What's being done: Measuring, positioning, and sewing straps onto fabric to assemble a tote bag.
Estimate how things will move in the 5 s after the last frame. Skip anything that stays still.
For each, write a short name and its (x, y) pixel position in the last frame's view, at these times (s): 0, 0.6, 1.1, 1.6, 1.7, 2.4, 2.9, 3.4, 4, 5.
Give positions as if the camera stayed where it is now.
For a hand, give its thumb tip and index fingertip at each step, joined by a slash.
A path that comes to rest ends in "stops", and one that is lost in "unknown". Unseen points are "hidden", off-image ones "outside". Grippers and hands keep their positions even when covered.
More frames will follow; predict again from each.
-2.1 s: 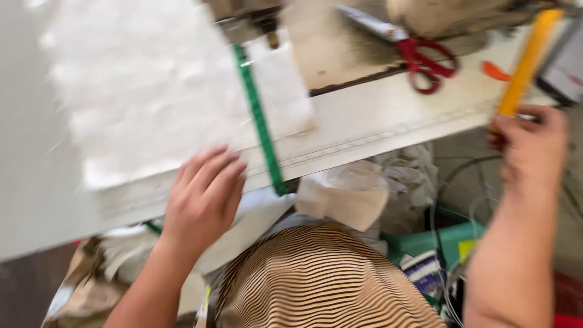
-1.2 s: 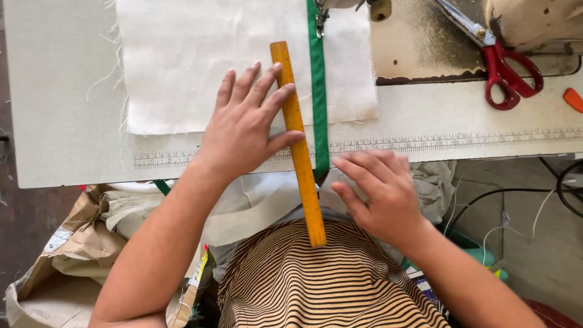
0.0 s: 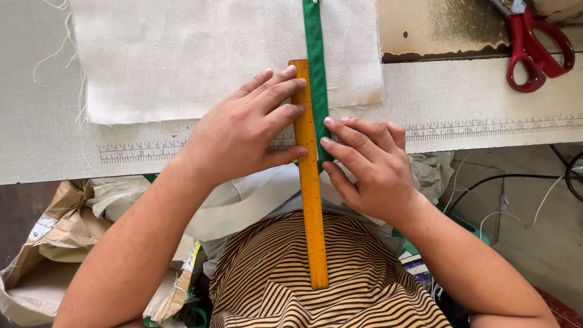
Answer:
yellow wooden ruler: (309, 174) (329, 188) (293, 213) (274, 205) (274, 200) (291, 195) (327, 206) outside outside outside
orange tailor's chalk: outside outside outside (311, 44) (307, 49) (373, 41) (574, 89) (574, 89) (579, 83) outside
white fabric panel: (223, 50) (223, 50) (223, 50) (223, 50) (223, 50) (223, 50) (223, 50) (223, 50) (223, 50) outside
green fabric strap: (317, 77) (315, 70) (315, 70) (315, 70) (315, 70) (315, 70) (315, 70) (315, 70) (315, 70) (314, 43)
left hand: (309, 151)/(296, 113) (315, 148)/(324, 109) (308, 154)/(317, 112) (304, 151)/(313, 110) (305, 150)/(313, 109) (305, 150)/(315, 111) (311, 153)/(308, 102) (308, 136)/(317, 72) (303, 110)/(304, 51) (316, 85)/(305, 25)
right hand: (324, 159)/(323, 142) (330, 173)/(328, 148) outside (322, 46)/(309, 42) (318, 50)/(305, 47) (371, 45)/(368, 35) (479, 166)/(455, 157) outside (567, 86)/(572, 75) (330, 132)/(321, 94)

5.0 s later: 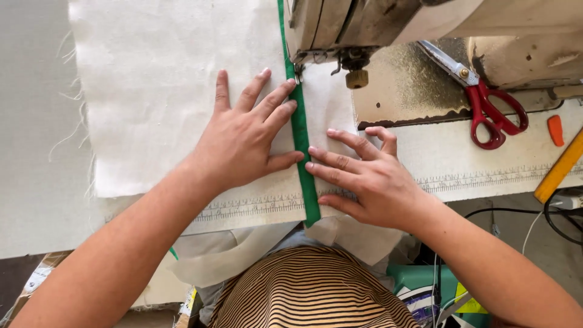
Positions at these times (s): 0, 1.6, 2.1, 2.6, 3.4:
white fabric panel: (210, 77) (191, 29) (195, 30) (192, 74) (215, 143)
green fabric strap: (300, 123) (298, 111) (298, 107) (302, 107) (311, 79)
left hand: (304, 157)/(292, 105) (299, 92)/(290, 40) (298, 90)/(291, 35) outside (286, 120)/(287, 87)

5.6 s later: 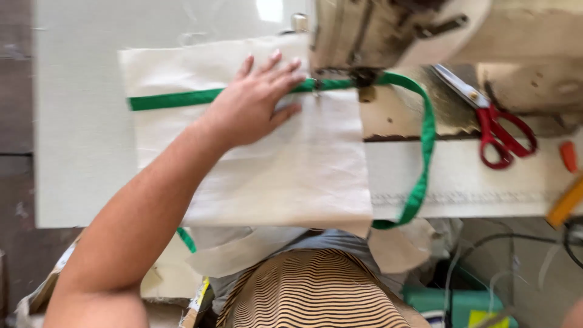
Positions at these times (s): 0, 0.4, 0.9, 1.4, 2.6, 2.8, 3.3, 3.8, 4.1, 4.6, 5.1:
white fabric panel: (251, 137) (270, 147) (345, 172) (382, 177) (380, 175) (376, 171) (375, 175) (380, 169) (377, 146) (379, 130) (378, 138)
green fabric strap: (332, 85) (311, 98) (296, 161) (324, 171) (323, 168) (322, 169) (322, 175) (321, 168) (322, 152) (320, 139) (320, 135)
left hand: (301, 106)/(307, 74) (245, 104)/(246, 64) (300, 160)/(309, 111) (327, 174)/(318, 121) (331, 239)/(330, 222) (331, 177)/(329, 134) (326, 214)/(322, 156) (326, 197)/(318, 132) (326, 175)/(318, 111) (326, 181)/(322, 115) (323, 221)/(317, 161)
right hand: (518, 207)/(558, 165) (424, 126)/(415, 119) (345, 159)/(369, 111) (329, 185)/(330, 142) (395, 217)/(367, 217) (352, 155)/(351, 139) (351, 226)/(346, 201) (328, 217)/(325, 172) (326, 196)/(324, 153) (324, 184)/(323, 144) (338, 236)/(323, 214)

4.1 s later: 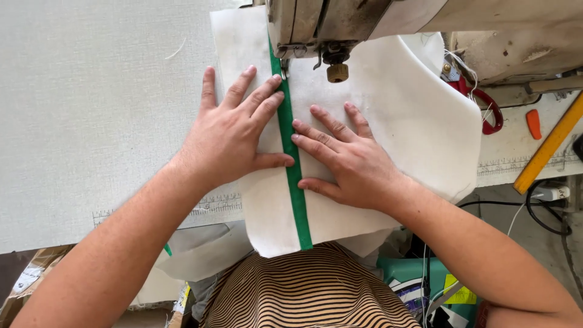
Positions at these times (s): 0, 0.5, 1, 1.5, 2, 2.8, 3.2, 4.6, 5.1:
white fabric panel: (346, 126) (349, 107) (348, 114) (344, 94) (344, 61) (346, 58) (348, 50) outside outside
green fabric strap: (289, 137) (286, 122) (285, 118) (283, 100) (280, 87) (280, 85) (277, 70) outside outside
left hand: (296, 162)/(281, 91) (297, 168)/(286, 95) (297, 211)/(285, 148) (294, 182)/(282, 119) (287, 141)/(274, 77) (288, 142)/(277, 96) (285, 116)/(274, 71) outside (275, 11)/outside
right hand: (298, 184)/(292, 137) (295, 171)/(290, 128) (314, 224)/(296, 204) (311, 195)/(292, 175) (309, 153)/(288, 136) (308, 164)/(292, 141) (304, 138)/(289, 116) unknown

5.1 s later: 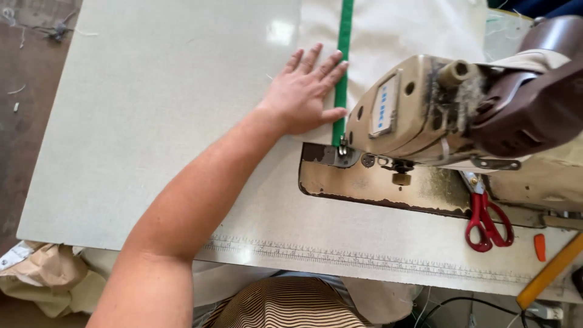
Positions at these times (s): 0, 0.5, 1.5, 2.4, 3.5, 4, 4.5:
red-handled scissors: (479, 199) (481, 205) (291, 280) (454, 184) (453, 169) stops
white fabric panel: (392, 36) (209, 68) (112, 209) (155, 77) (125, 247) (125, 247) (221, 119)
green fabric strap: (343, 59) (165, 93) (203, 211) (243, 31) (231, 294) outside (303, 221)
left hand: (349, 107)/(347, 59) (246, 143)/(181, 99) (207, 233)/(173, 183) (255, 31)/(211, 11) outside outside (254, 76)/(231, 75)

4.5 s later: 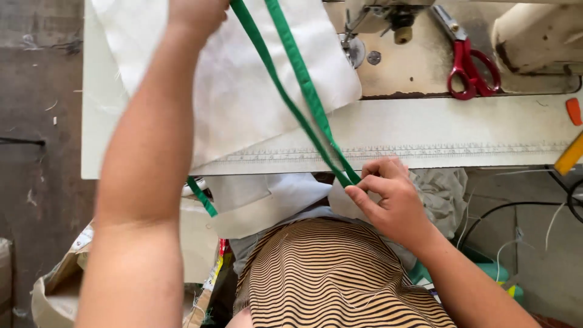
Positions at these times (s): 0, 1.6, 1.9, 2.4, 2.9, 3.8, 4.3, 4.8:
white fabric panel: (228, 59) (232, 56) (227, 69) (233, 96) (240, 85) stops
green fabric strap: (319, 123) (300, 112) (304, 112) (299, 110) (303, 114) (312, 117) (309, 115) (308, 113)
left hand: outside/(226, 3) (266, 11)/outside (271, 21)/outside (278, 47)/(271, 12) (286, 50)/(274, 8) (290, 43)/(272, 7) (285, 33)/outside (285, 28)/outside
right hand: (350, 190)/(357, 197) (317, 223)/(310, 220) (316, 116)/(311, 109) (290, 78)/(286, 50) (321, 158)/(335, 147) (322, 207)/(317, 182) (305, 175)/(315, 172) (309, 165)/(308, 158)

